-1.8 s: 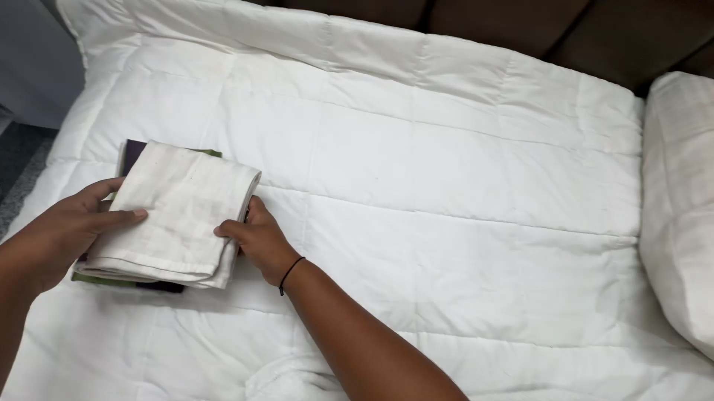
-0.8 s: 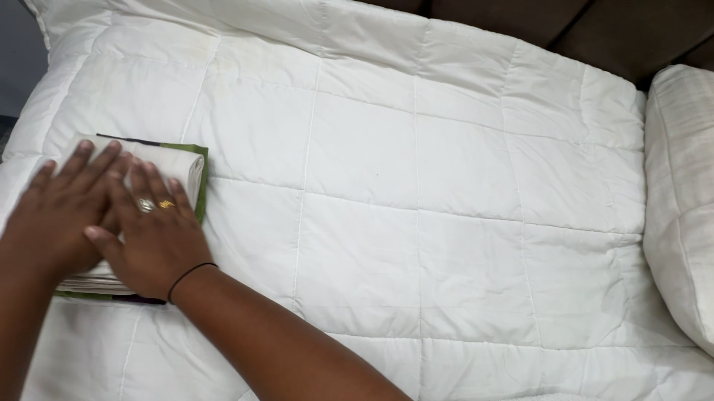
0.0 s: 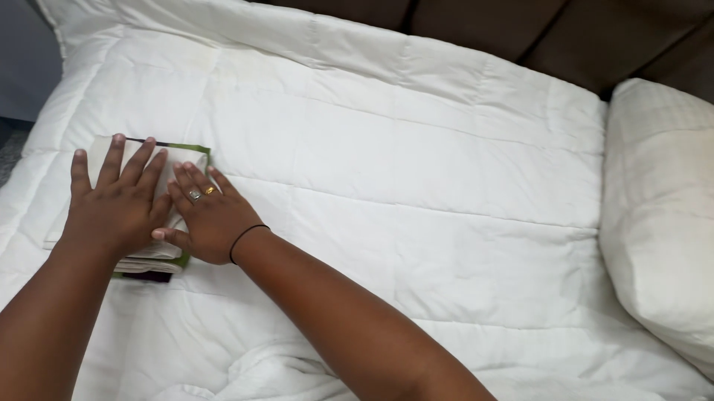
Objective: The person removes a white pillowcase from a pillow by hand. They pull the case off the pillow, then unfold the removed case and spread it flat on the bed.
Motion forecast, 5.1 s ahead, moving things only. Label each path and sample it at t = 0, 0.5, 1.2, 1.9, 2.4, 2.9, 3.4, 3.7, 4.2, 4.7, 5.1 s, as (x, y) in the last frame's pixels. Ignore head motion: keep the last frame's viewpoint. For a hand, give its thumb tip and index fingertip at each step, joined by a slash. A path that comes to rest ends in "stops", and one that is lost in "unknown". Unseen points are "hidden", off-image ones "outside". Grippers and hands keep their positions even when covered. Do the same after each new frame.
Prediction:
white striped pillowcase: (663, 217) (663, 217) (663, 217) (665, 240) (651, 234) (450, 171) (383, 208) (407, 189) (457, 77) (410, 186) (398, 198)
cream pillow: (663, 217) (663, 217) (663, 217) (674, 242) (668, 237) (473, 177) (398, 213) (420, 192) (480, 74) (429, 187) (418, 204)
left hand: (167, 195)/(158, 154) (408, 219)/(386, 148) (666, 266)/(694, 185) outside/(635, 266) outside/(706, 226) (520, 259)/(468, 227) (349, 264)/(313, 243) (389, 143)/(361, 151) outside (354, 108)/(361, 108) (341, 225)/(331, 212)
right hand: (156, 237)/(173, 184) (382, 246)/(391, 167) (650, 290)/(689, 188) outside outside (673, 255)/(695, 295) (501, 239)/(509, 247) (575, 167)/(544, 178) (680, 54)/(661, 38) (597, 127)/(603, 98) (551, 245)/(534, 230)

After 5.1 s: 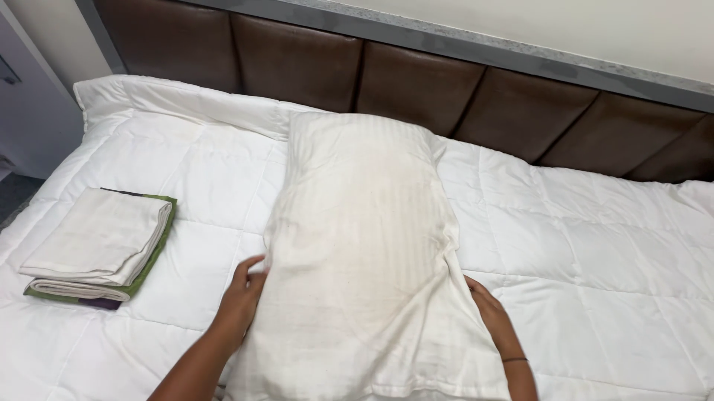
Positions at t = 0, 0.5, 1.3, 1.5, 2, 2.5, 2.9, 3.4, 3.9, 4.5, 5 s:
white striped pillowcase: (363, 256) (366, 259) (370, 274) (372, 268) (370, 265) (365, 268) (364, 261) (373, 263) (373, 267) (371, 258) (371, 261)
cream pillow: (363, 256) (366, 259) (371, 270) (374, 264) (372, 264) (368, 263) (368, 263) (375, 264) stops
left hand: (265, 269)/(262, 260) outside/(253, 327) (299, 396)/(270, 315) (286, 376)/(276, 311) (265, 356)/(265, 326) (253, 326)/(249, 324) outside/(245, 374) (249, 397)/(271, 338) (261, 360)/(277, 351) (259, 365)/(275, 348) (266, 377)/(285, 350)
right hand: (468, 289)/(457, 275) (411, 393)/(415, 310) (460, 351)/(455, 304) (470, 358)/(461, 307) (482, 325)/(483, 317) (424, 389)/outside (354, 394)/(362, 349) (318, 388)/(312, 381) outside outside/(314, 354) (318, 399)/(301, 372)

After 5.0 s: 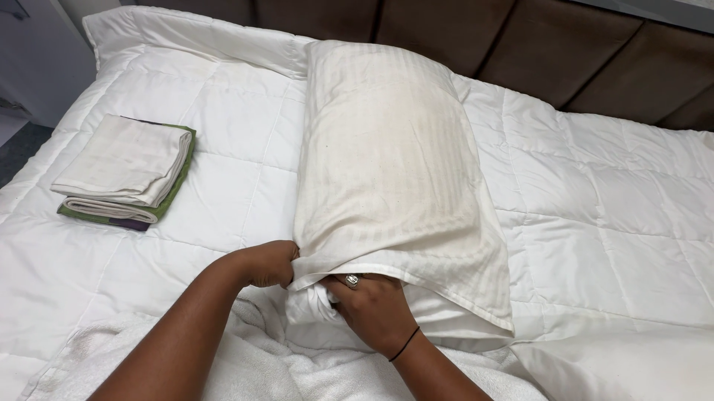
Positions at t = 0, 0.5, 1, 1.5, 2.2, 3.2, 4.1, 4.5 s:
white striped pillowcase: (390, 175) (391, 175) (388, 167) (388, 160) (388, 162) (385, 164) (378, 165) (370, 153)
cream pillow: (390, 186) (391, 187) (388, 182) (389, 176) (387, 179) (383, 177) (376, 184) (366, 180)
left hand: (286, 288)/(301, 269) (276, 288)/(280, 285) (272, 271)/(272, 265) (291, 240)/(303, 219) (322, 307)/(328, 295) (285, 218)/(286, 233) (378, 327)/(391, 315) (387, 306)/(387, 246)
right hand: (337, 301)/(322, 278) (342, 290)/(332, 285) (350, 271)/(342, 263) (349, 270)/(342, 262) (358, 271)/(351, 263) (389, 299)/(432, 249) (435, 312)/(447, 279) (427, 299)/(442, 240)

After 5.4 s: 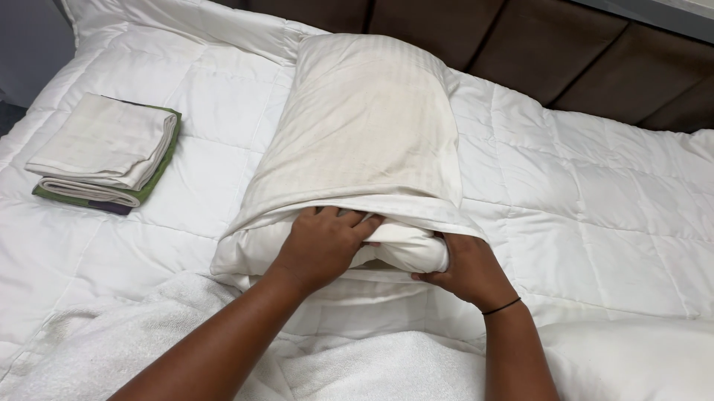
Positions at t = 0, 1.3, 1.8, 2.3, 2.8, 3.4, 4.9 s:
cream pillow: (359, 162) (359, 172) (361, 167) (360, 169) (369, 167) (364, 171) (363, 179)
left hand: (373, 241)/(378, 216) (272, 235)/(249, 228) (284, 213)/(259, 206) (262, 215)/(256, 220) (278, 220)/(260, 182) (272, 195)/(245, 212) (300, 192)/(280, 206)
right hand: (414, 279)/(427, 225) (423, 226)/(437, 227) (415, 226)/(438, 209) (434, 228)/(447, 249) (451, 224)/(443, 235) (433, 226)/(451, 239) (316, 310)/(322, 230)

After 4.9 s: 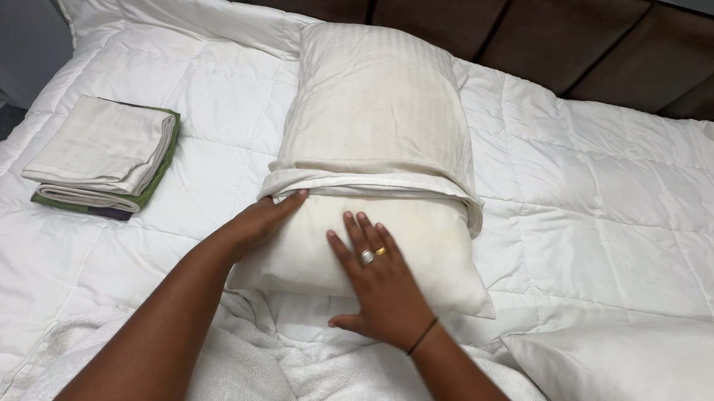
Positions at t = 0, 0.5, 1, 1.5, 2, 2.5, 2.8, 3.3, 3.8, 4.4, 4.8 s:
white striped pillowcase: (377, 115) (374, 115) (377, 128) (376, 121) (376, 122) (377, 119) (375, 122) (377, 120) (375, 123) (373, 141) (375, 135)
cream pillow: (371, 178) (370, 178) (370, 211) (365, 208) (367, 213) (367, 209) (364, 212) (364, 209) (363, 215) (356, 248) (358, 243)
left hand: (305, 191)/(285, 205) (303, 192)/(281, 209) (295, 186)/(279, 199) (301, 189)/(269, 200) (306, 198)/(267, 200) (301, 197)/(269, 198) (297, 198)/(266, 201) (297, 190)/(275, 192) (295, 194)/(276, 206) (292, 221)/(287, 217) (294, 194)/(281, 203)
right hand: (325, 316)/(329, 233) (363, 260)/(341, 237) (343, 303)/(327, 285) (385, 235)/(399, 203) (441, 220)/(448, 212) (438, 218)/(453, 208) (440, 221)/(457, 219) (437, 215)/(459, 197) (445, 215)/(456, 233) (433, 244)/(431, 233) (439, 221)/(441, 233)

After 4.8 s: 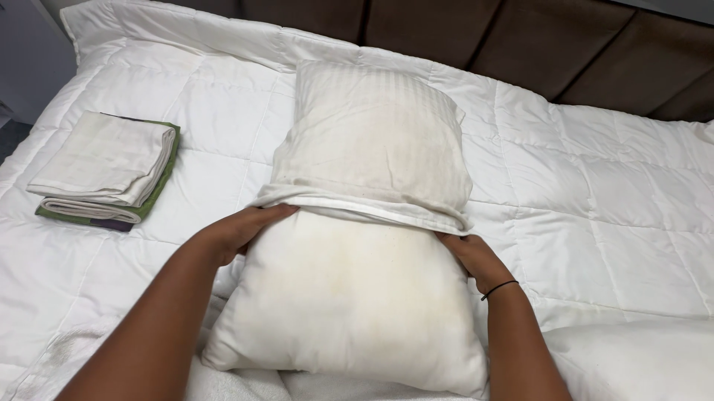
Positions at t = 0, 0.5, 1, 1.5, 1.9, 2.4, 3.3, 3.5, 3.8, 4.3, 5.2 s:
white striped pillowcase: (374, 146) (370, 168) (373, 147) (371, 152) (369, 166) (374, 152) (368, 150) stops
cream pillow: (359, 251) (351, 278) (354, 258) (351, 271) (349, 279) (351, 270) (355, 273) (359, 270) (361, 273) (354, 277) (350, 277)
left hand: (297, 205)/(284, 213) (294, 242)/(279, 238) (294, 193)/(295, 198) (296, 213)/(278, 217) (294, 231)/(280, 241) (281, 180)/(273, 206) (344, 238)/(330, 216) (350, 246)/(330, 177) (342, 246)/(327, 181) (297, 210)/(268, 223) (287, 200)/(274, 229)
right hand: (438, 228)/(441, 240) (430, 262)/(434, 249) (438, 221)/(432, 215) (434, 236)/(435, 229) (428, 254)/(430, 245) (434, 215)/(449, 240) (385, 250)/(401, 223) (388, 247)/(411, 206) (415, 231)/(431, 211) (439, 232)/(458, 245) (440, 228)/(451, 245)

